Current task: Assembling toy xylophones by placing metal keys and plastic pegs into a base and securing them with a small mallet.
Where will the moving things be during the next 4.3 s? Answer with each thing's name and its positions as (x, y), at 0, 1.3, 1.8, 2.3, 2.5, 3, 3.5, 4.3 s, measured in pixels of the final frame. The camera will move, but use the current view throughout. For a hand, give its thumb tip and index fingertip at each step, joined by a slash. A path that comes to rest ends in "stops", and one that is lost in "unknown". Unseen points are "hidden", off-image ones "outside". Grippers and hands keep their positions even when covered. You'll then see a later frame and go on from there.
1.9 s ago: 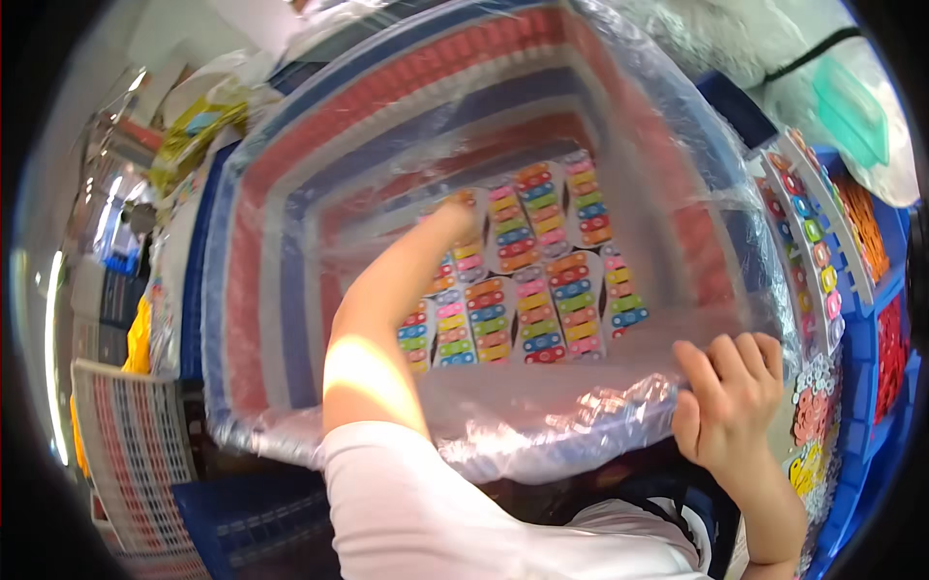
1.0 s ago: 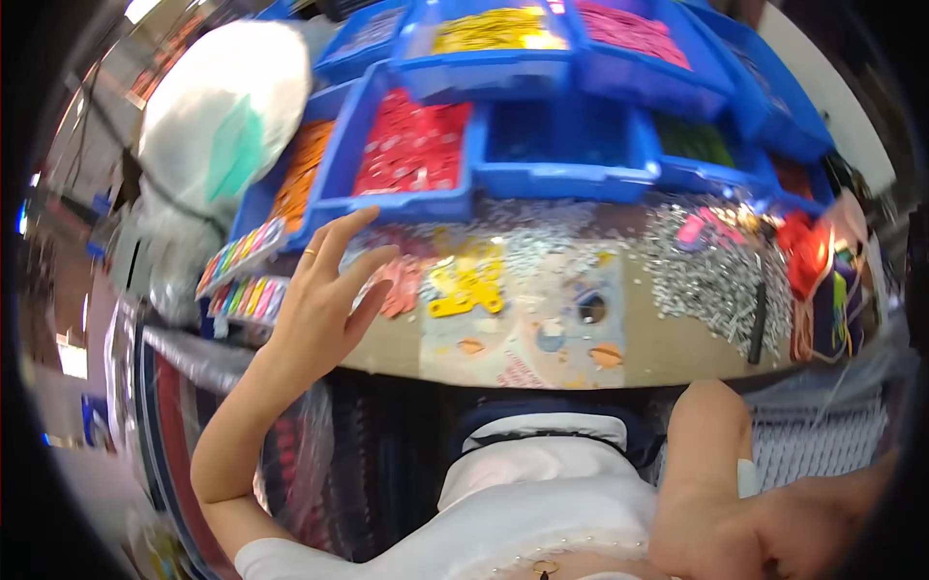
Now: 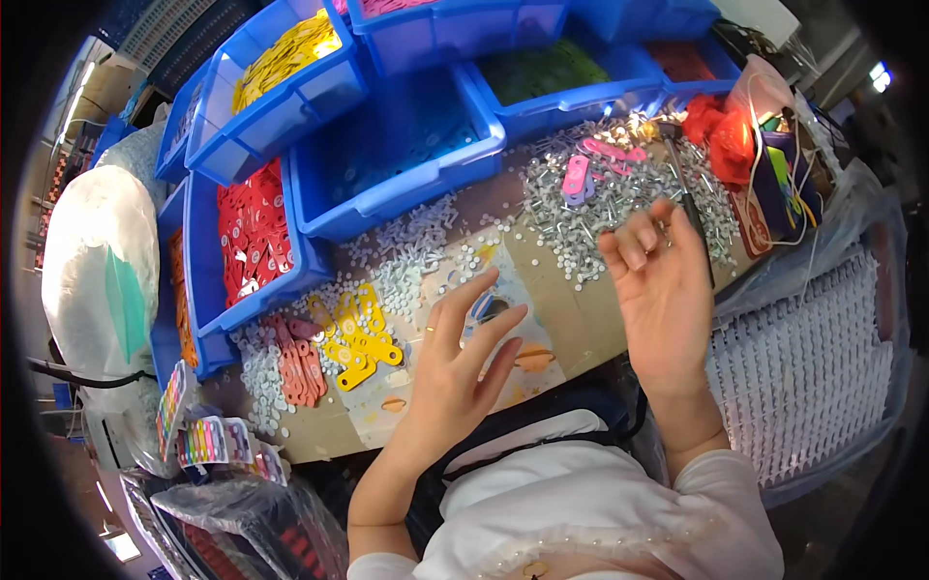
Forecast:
white plastic xylophone base: hidden hidden hidden hidden (875, 331) (871, 346) (508, 294) (507, 373)
left hand: (512, 345)/(524, 310) (428, 352)/(436, 333) (430, 345)/(437, 330) (379, 349)/(380, 332) (392, 341)/(398, 322) (406, 348)/(413, 331) (558, 355)/(467, 275) (488, 359)/(482, 315)
right hand: (681, 208)/(657, 207) (685, 368)/(692, 358) (812, 315)/(832, 311) (860, 312)/(867, 302) (875, 313)/(884, 301) (842, 330)/(860, 325) (559, 442)/(568, 389) (556, 252)/(558, 243)

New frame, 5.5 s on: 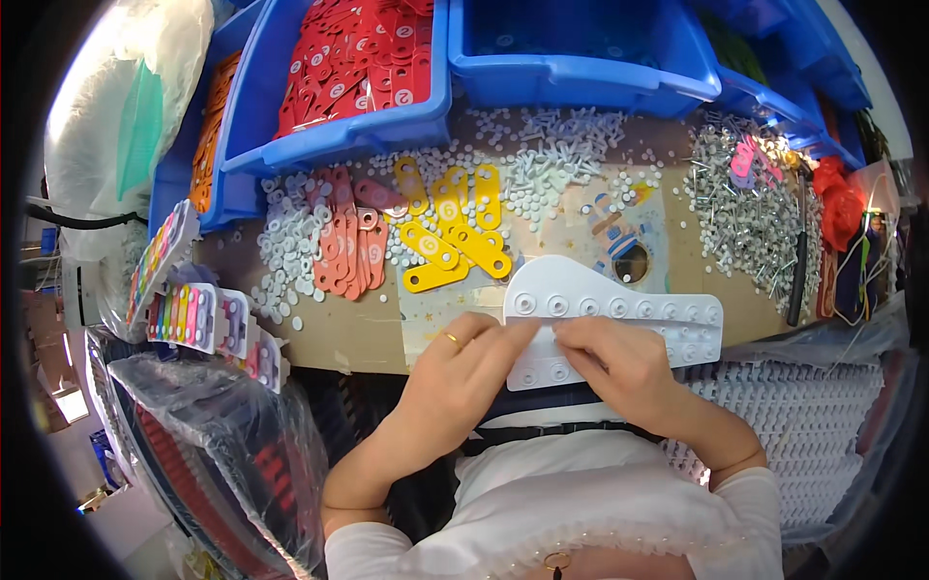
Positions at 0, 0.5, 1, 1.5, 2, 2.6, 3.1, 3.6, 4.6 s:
left hand: (512, 359)/(530, 325) (580, 290)/(602, 267) (674, 179)/(670, 175) (574, 326)/(601, 296) (569, 349)/(608, 310) (650, 246)/(658, 234) (651, 184)/(662, 178) (615, 149)/(620, 150) (622, 344)/(674, 313)
right hand: (568, 350)/(564, 335) (700, 191)/(707, 187) (724, 223)/(733, 217) (626, 338)/(633, 326) (629, 343)/(633, 326) (698, 221)/(704, 212) (669, 206)/(672, 198) (665, 159)/(671, 151) (677, 333)/(685, 324)

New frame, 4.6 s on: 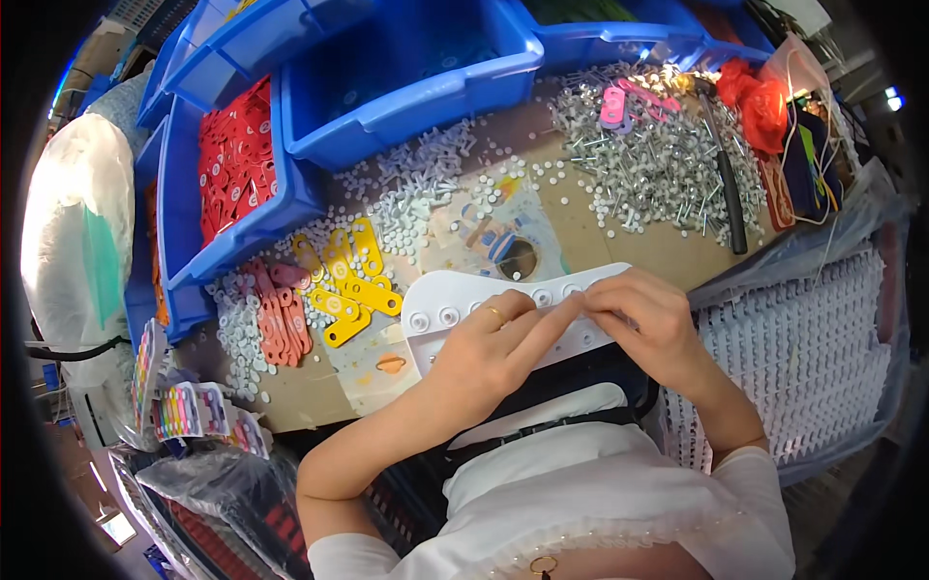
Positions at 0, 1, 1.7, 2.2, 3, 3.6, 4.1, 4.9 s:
left hand: (536, 342)/(573, 296) (594, 218)/(603, 208) (595, 308)/(625, 273) (612, 327)/(644, 290) (547, 369)/(542, 298) (386, 330)/(364, 290) (262, 305)/(257, 291) (326, 368)/(314, 361)
right hand: (595, 313)/(596, 302) (673, 224)/(677, 207) (652, 299)/(657, 290) (658, 273)/(654, 260) (597, 346)/(587, 272) (463, 263)/(418, 224) (328, 280)/(309, 273) (280, 272)/(268, 267)

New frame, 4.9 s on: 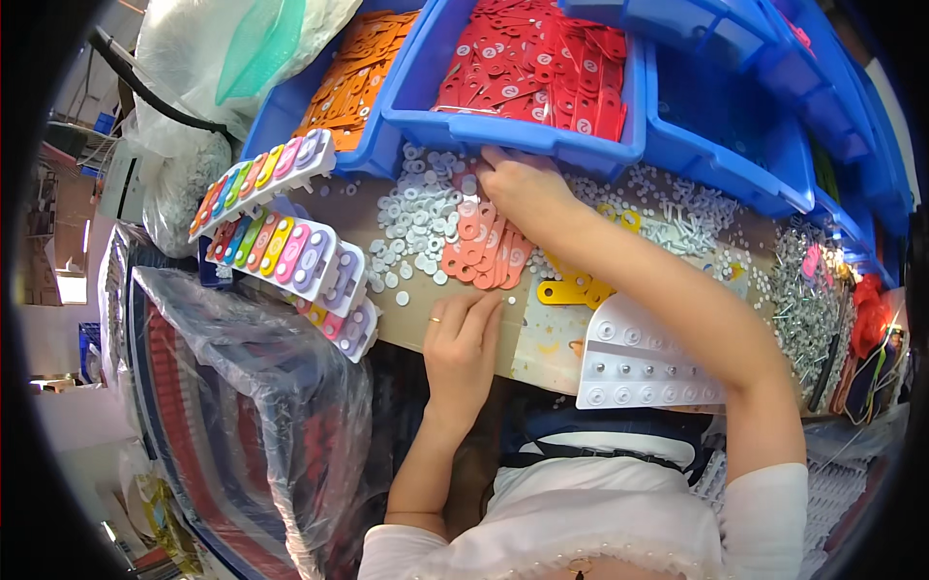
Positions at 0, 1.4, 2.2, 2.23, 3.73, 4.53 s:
left hand: (493, 309)/(492, 297) (595, 358)/(609, 334) (602, 375)/(614, 349) (602, 376)/(612, 348) (567, 408)/(577, 393) (564, 417)/(583, 409)
right hand: (498, 190)/(487, 177) (648, 381)/(636, 353) (632, 361)/(631, 336) (631, 357)/(630, 333) (649, 412)/(651, 404) (621, 411)/(625, 400)

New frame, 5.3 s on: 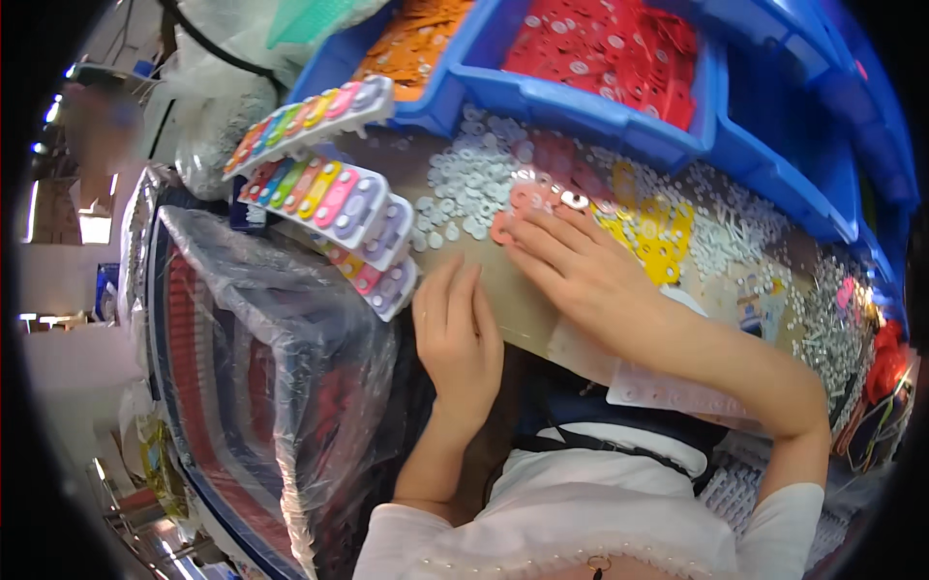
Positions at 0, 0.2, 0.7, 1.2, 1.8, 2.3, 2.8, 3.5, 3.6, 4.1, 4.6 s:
rainbow toy xylophone: (308, 123) (308, 123) (298, 123) (307, 121) (254, 420) (215, 401) (299, 421) (314, 421) (305, 426) (295, 412) (298, 402)
left hand: (478, 292)/(471, 266) (428, 293)/(361, 275) (423, 237)/(333, 225) (360, 186)/(302, 195) (253, 436)/(170, 451) (218, 418)/(223, 415) (288, 428)/(285, 428) (312, 414)/(305, 400) (305, 419)/(291, 407) (315, 430)/(293, 426) (322, 416)/(296, 410)
right hand: (549, 279)/(517, 244) (431, 219)/(426, 166) (363, 143)/(335, 92) (375, 133)/(343, 80) (272, 280)/(206, 329) (327, 437)/(351, 397) (340, 460)/(332, 426) (334, 483)/(317, 431) (335, 490)/(319, 438) (332, 477)/(312, 430) (336, 480)/(319, 432)

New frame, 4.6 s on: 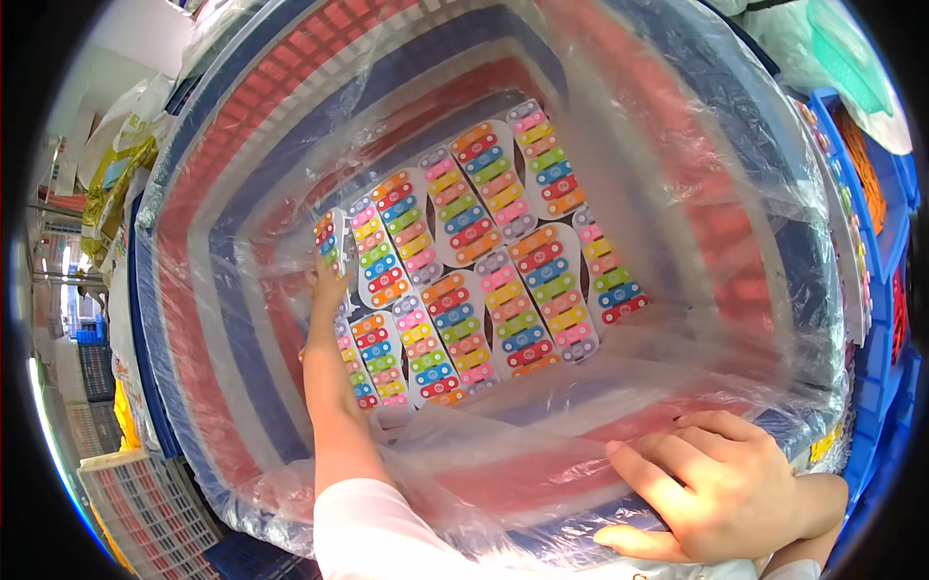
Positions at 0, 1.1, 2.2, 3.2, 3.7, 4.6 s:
rainbow toy xylophone: (331, 244) hidden hidden (337, 263) stops
rainbow toy xylophone: (842, 203) (842, 203) (229, 49) (290, 284) (277, 260) (391, 233)
rainbow toy xylophone: (828, 248) (828, 248) (223, 122) (295, 293) (305, 288) (305, 288)
left hand: (343, 278)/(319, 249) outside outside (296, 272)/(262, 271) (313, 277)/(258, 279) (354, 260)/(350, 260)
right hand: (598, 533)/(624, 457) (668, 460)/(704, 418) (545, 426)/(666, 215) (557, 497)/(544, 430) (559, 492)/(548, 429) (567, 484)/(549, 422)

